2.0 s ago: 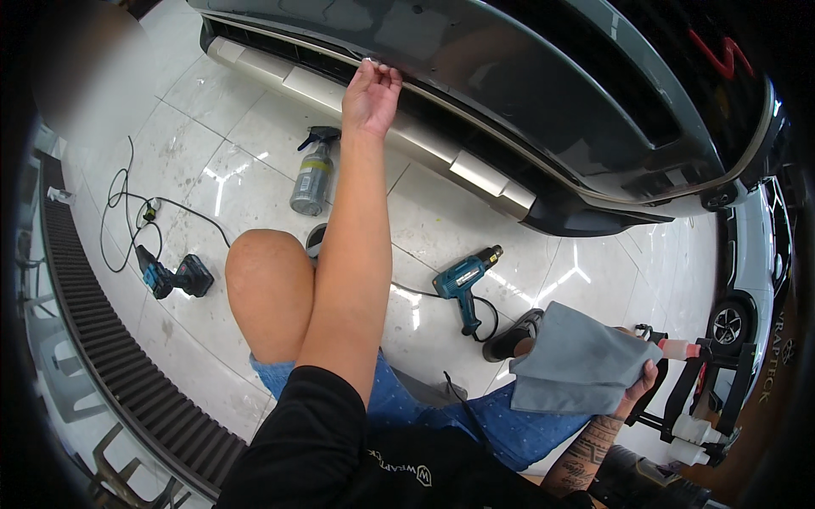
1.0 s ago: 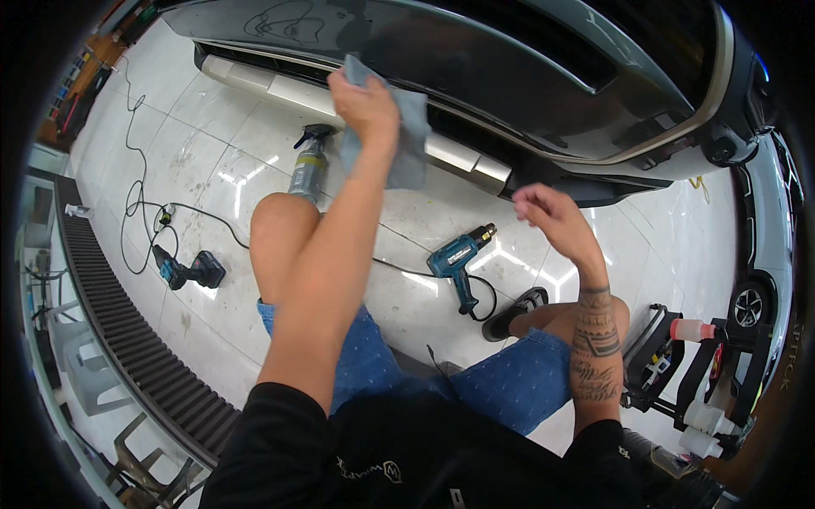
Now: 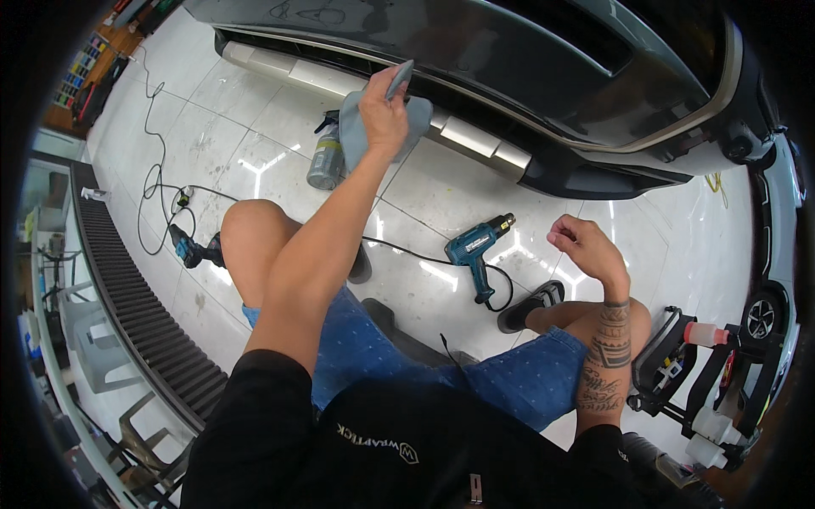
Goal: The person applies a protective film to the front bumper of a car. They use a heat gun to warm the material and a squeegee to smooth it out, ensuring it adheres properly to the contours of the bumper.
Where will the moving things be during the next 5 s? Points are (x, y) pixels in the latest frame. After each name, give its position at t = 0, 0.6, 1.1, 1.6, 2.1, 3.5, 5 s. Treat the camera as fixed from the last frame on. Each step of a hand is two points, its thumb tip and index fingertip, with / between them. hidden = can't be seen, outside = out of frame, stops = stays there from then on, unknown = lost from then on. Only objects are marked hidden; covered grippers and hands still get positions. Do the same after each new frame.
grey microfiber cloth: (382, 125) (461, 155) (554, 196) (546, 237) (451, 256) (508, 237) (387, 386)
left hand: (381, 76)/(373, 64) (497, 126)/(497, 106) (580, 167)/(580, 148) (567, 194)/(561, 189) (486, 225)/(478, 215) (521, 231)/(498, 236) (309, 403)/(298, 402)
right hand: (553, 238)/(560, 239) (569, 255)/(576, 255) (606, 259)/(605, 260) (564, 251)/(546, 249) (493, 220)/(482, 216) (564, 248)/(540, 197) (416, 291)/(408, 264)

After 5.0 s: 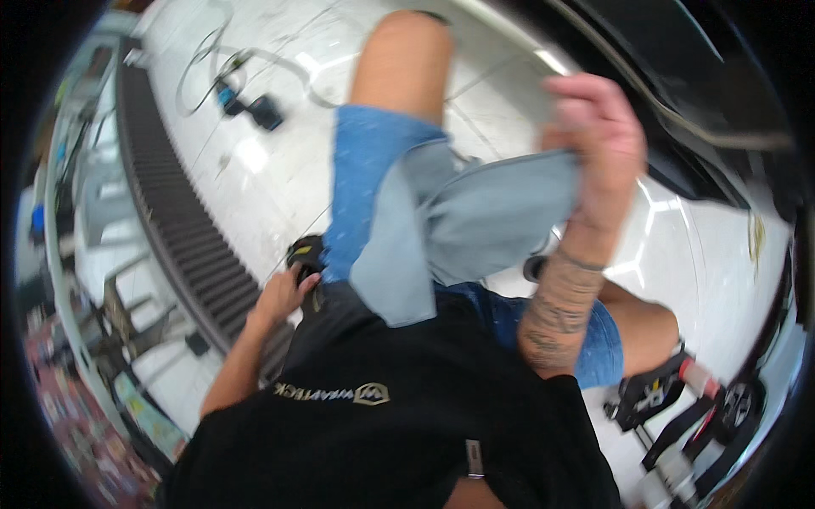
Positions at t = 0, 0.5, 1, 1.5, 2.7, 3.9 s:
grey microfiber cloth: (452, 223) (400, 255) (382, 175) (307, 110) outside outside
teal corded heat gun: (521, 183) (521, 183) (526, 181) (487, 126) (456, 36) (524, 153)
left hand: (312, 278)/(299, 276) (401, 199)/(390, 170) (296, 106)/(286, 105) (325, 91)/(335, 87) outside outside
right hand: (540, 98)/(531, 77) (423, 116)/(414, 105) (507, 208)/(527, 203) (510, 179)/(521, 147) (485, 93)/(499, 60) (546, 230)/(553, 184)

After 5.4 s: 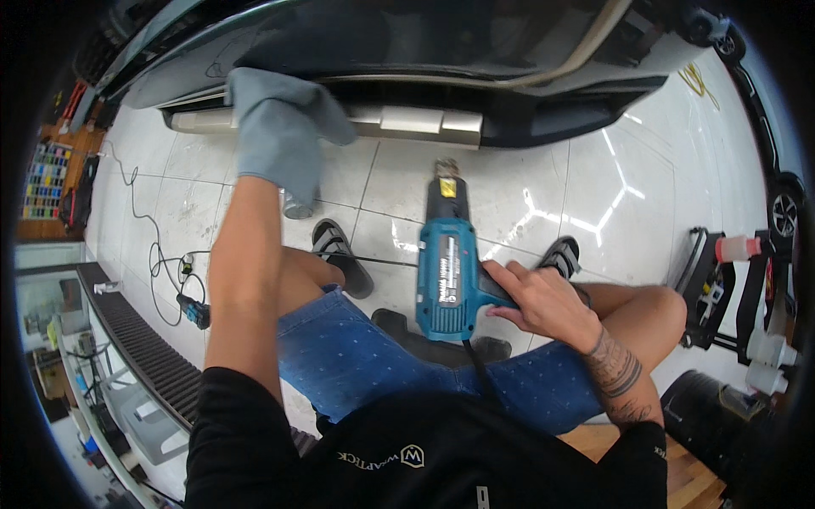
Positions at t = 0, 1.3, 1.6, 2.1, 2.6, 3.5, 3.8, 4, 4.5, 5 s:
grey microfiber cloth: (280, 127) (274, 129) (270, 131) (278, 126) (374, 123) (478, 119) (482, 121) (490, 123) (490, 136) (493, 156)
teal corded heat gun: (448, 263) (456, 202) (400, 207) (419, 197) (483, 230) (521, 242) (526, 244) stops
left hand: (312, 87)/(311, 71) (295, 97)/(298, 81) (291, 101)/(293, 86) (303, 100)/(306, 85) (408, 114)/(415, 93) (503, 117)/(503, 95) (504, 116)/(502, 93) (509, 115)/(508, 93) (517, 119)/(517, 95) (521, 146)/(527, 121)
right hand: (495, 314)/(489, 262) (498, 261)/(504, 208) (458, 258)/(451, 203) (471, 253)/(475, 201) (533, 293)/(528, 247) (552, 304)/(554, 264) stops

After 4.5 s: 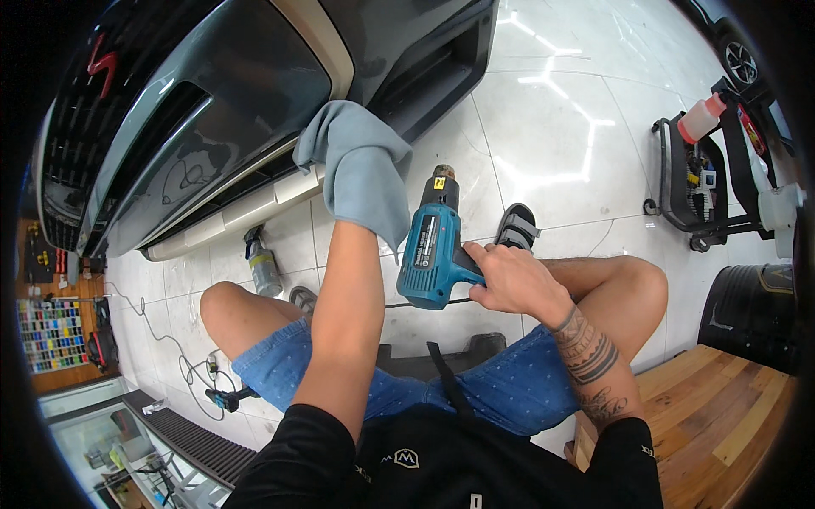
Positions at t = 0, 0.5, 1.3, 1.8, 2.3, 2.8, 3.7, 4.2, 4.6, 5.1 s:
grey microfiber cloth: (359, 163) (367, 179) (284, 215) (279, 186) (280, 171) (302, 175) (309, 147) (295, 187) (266, 278) (312, 250)
teal corded heat gun: (430, 247) (434, 247) (385, 247) (378, 241) (379, 226) (433, 225) (439, 229) (436, 219) (427, 222) (414, 227)
left hand: (375, 134)/(363, 113) (388, 156)/(380, 131) (298, 185)/(278, 165) (316, 177)/(302, 159) (323, 162)/(311, 144) (326, 154)/(317, 135) (300, 119)/(285, 98) (279, 163)/(263, 142) (256, 219)/(240, 197) (315, 221)/(311, 204)
right hand: (484, 286)/(477, 249) (481, 284)/(478, 251) (446, 282)/(427, 231) (444, 260)/(424, 220) (460, 240)/(433, 204) (516, 261)/(484, 212) (514, 266)/(492, 223) (512, 257)/(485, 212) (486, 259)/(467, 210) (476, 263)/(448, 207)

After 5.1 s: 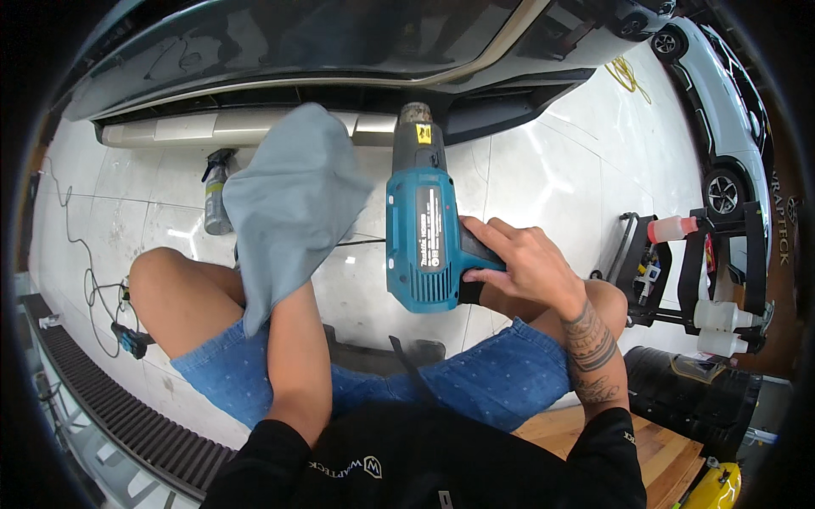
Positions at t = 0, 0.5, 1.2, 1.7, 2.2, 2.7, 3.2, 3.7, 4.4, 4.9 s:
grey microfiber cloth: (293, 204) (313, 205) (431, 153) (431, 146) (429, 147) (408, 165) (413, 135) (361, 131) (243, 126) (184, 131)
teal corded heat gun: (422, 223) (428, 218) (526, 197) (545, 200) (543, 200) (529, 195) (528, 196) (519, 201) (505, 206) (483, 216)
left hand: (310, 172)/(313, 151) (352, 164)/(349, 153) (426, 127)/(431, 134) (449, 147)/(436, 127) (448, 150)/(440, 135) (431, 136)/(428, 134) (428, 130)/(424, 131) (399, 118)/(396, 117) (260, 106)/(254, 105) (205, 121)/(215, 116)
right hand: (471, 279)/(466, 217) (487, 273)/(474, 216) (553, 254)/(556, 219) (565, 253)/(566, 224) (564, 255)/(565, 226) (555, 249)/(556, 219) (555, 251)/(555, 216) (551, 257)/(551, 221) (540, 257)/(539, 223) (520, 259)/(516, 222)

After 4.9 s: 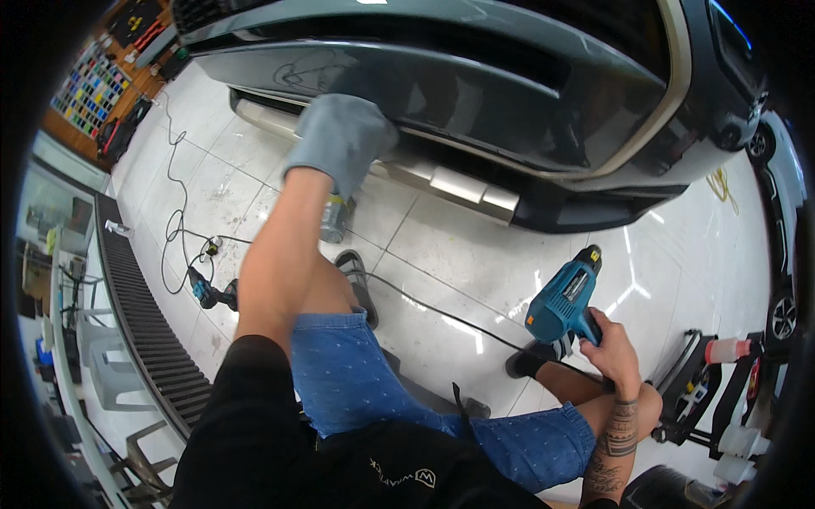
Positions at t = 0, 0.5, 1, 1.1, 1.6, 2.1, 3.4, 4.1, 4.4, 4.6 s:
grey microfiber cloth: (341, 140) (395, 187) (276, 211) (276, 209) (209, 292) (174, 319) (132, 280) (129, 174) (169, 146) (173, 149)
teal corded heat gun: (565, 298) (482, 274) (414, 287) (395, 276) (338, 205) (235, 193) (212, 148) (240, 160) (206, 143) (195, 139)
teal and black cordless blower: (211, 293) (211, 293) (211, 293) (211, 293) (201, 278) (196, 306) hidden (122, 238) stops
left hand: (363, 140)/(371, 140) (395, 152)/(406, 161) (285, 194)/(294, 197) (273, 198)/(283, 197) (221, 281)/(229, 278) (174, 313)/(176, 311) (164, 246)/(161, 239) (126, 163)/(118, 152) (164, 134)/(167, 128) (174, 132)/(176, 128)
right hand: (585, 343)/(591, 310) (510, 307)/(504, 279) (448, 300)/(437, 280) (426, 289)/(420, 271) (341, 212)/(357, 201) (233, 202)/(250, 188) (210, 179)/(218, 154) (226, 196)/(242, 174) (203, 174)/(213, 149) (194, 165)/(204, 144)

